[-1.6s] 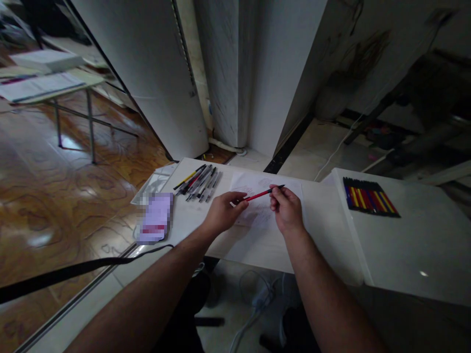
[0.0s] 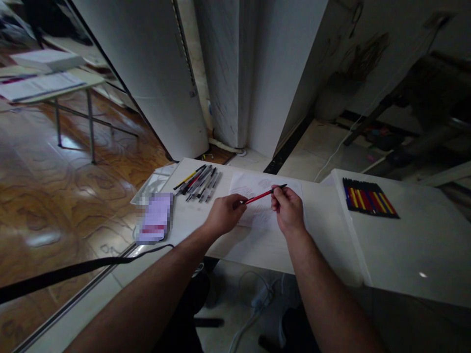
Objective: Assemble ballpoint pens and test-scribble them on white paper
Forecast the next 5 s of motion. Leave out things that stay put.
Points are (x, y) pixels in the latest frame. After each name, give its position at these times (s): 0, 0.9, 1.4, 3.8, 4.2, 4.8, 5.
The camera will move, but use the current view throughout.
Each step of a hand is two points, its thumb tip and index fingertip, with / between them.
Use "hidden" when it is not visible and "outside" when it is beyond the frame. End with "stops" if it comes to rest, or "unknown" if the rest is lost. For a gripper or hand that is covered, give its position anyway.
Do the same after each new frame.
red ballpoint pen with black grip: (264, 194) (269, 202) (267, 199) (261, 211) stops
left hand: (245, 206)/(247, 201) (233, 208)/(239, 203) stops
right hand: (275, 188)/(273, 188) (273, 192)/(274, 185) (254, 202)/(253, 200) (249, 211)/(246, 211) (249, 211)/(247, 210) (249, 211)/(246, 211) (247, 214)/(243, 214)

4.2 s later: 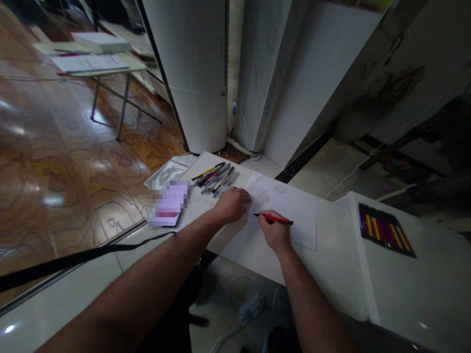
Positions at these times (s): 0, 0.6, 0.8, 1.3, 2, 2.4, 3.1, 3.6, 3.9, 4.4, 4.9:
red ballpoint pen with black grip: (274, 218) (274, 219) (271, 220) (276, 218) (274, 217) (275, 206) (276, 204) (276, 204) (275, 205) (279, 203) (268, 192)
right hand: (262, 215)/(259, 214) (261, 216)/(258, 215) (260, 218)/(255, 217) (264, 214)/(261, 213) (272, 212)/(271, 198) (283, 203)/(282, 197) (282, 203)/(281, 200) (281, 204)/(279, 201) (282, 204)/(280, 201) (286, 202)/(284, 200) (276, 205)/(276, 204)

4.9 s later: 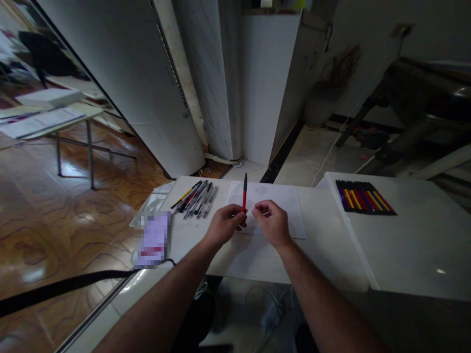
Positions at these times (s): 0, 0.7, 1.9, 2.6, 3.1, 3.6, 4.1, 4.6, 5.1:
red ballpoint pen with black grip: (244, 199) (237, 198) (238, 213) (241, 212) (247, 217) stops
left hand: (247, 214)/(246, 216) (247, 214)/(245, 214) (223, 195)/(222, 198) (233, 201)/(228, 194) (245, 208)/(242, 206) (240, 206)/(238, 205) (233, 200)/(231, 202) stops
right hand: (255, 209)/(255, 208) (247, 217)/(247, 217) (249, 226)/(246, 223) (254, 226)/(251, 224) (259, 231)/(256, 228) (256, 232)/(254, 229) (258, 232)/(256, 230) stops

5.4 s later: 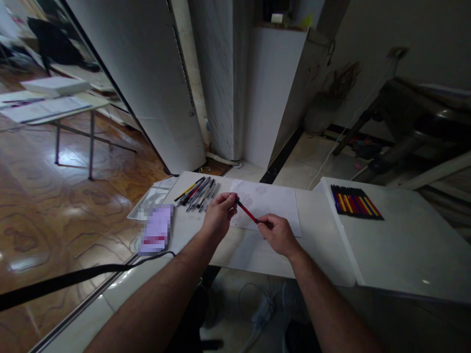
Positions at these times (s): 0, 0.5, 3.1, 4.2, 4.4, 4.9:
red ballpoint pen with black grip: (248, 212) (251, 208) (375, 205) stops
left hand: (238, 196)/(235, 198) (245, 199)/(245, 198) (285, 240)/(286, 235) (288, 246)/(288, 237) (288, 249)/(288, 239) (244, 228)/(245, 223)
right hand: (259, 225)/(255, 223) (262, 223)/(260, 221) (381, 209)/(380, 210) (384, 207)/(382, 206) (349, 204)/(349, 204) (273, 216)/(272, 211)

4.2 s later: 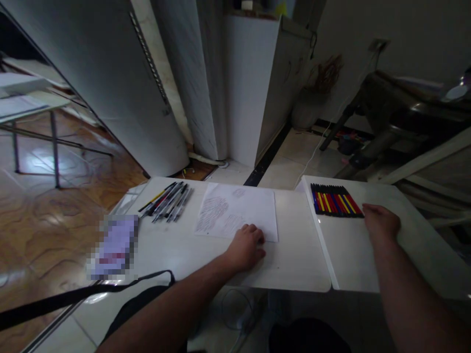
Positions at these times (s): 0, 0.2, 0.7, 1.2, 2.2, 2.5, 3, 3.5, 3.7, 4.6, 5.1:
yellow ballpoint pen with black grip: (157, 198) (157, 198) (157, 198) (157, 198) (158, 199) (158, 199) (161, 200) (158, 200) (158, 199) (235, 217) (223, 235)
left hand: (262, 254)/(263, 244) (262, 258)/(263, 247) (213, 239)/(216, 233) (205, 235)/(204, 235) (146, 210)/(148, 206) (148, 211)/(153, 207) (154, 212)/(157, 208) (151, 213)/(155, 208) (150, 211)/(154, 206) (226, 240)/(225, 235) (206, 215)/(214, 211)
right hand: (360, 206)/(359, 204) (325, 205)/(326, 204) (246, 223)/(247, 217) (243, 227)/(245, 220) (244, 228)/(246, 221) (244, 228)/(246, 221) (243, 228)/(245, 221) (243, 228)/(245, 221) (243, 228)/(245, 221) (225, 221)/(231, 220) (216, 232)/(220, 243)

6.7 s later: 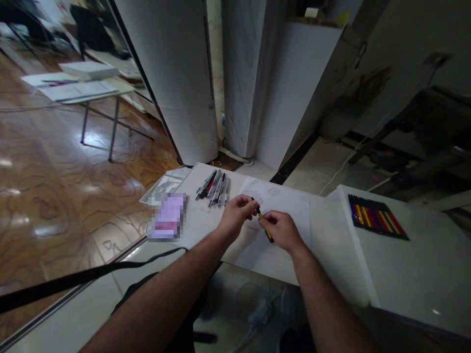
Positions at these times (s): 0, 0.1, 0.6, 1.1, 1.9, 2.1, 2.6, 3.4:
left hand: (258, 202)/(254, 204) (260, 205)/(257, 204) (265, 213)/(260, 215) (266, 226)/(261, 220) (265, 225)/(263, 222) (264, 224)/(264, 224) (262, 222)/(265, 225) (266, 226)/(264, 223)
right hand: (259, 220)/(260, 223) (260, 218)/(260, 222) (266, 211)/(266, 211) (274, 206)/(275, 211) (274, 208)/(278, 211) (274, 209)/(277, 211) (274, 210)/(275, 208) (276, 207)/(278, 206)

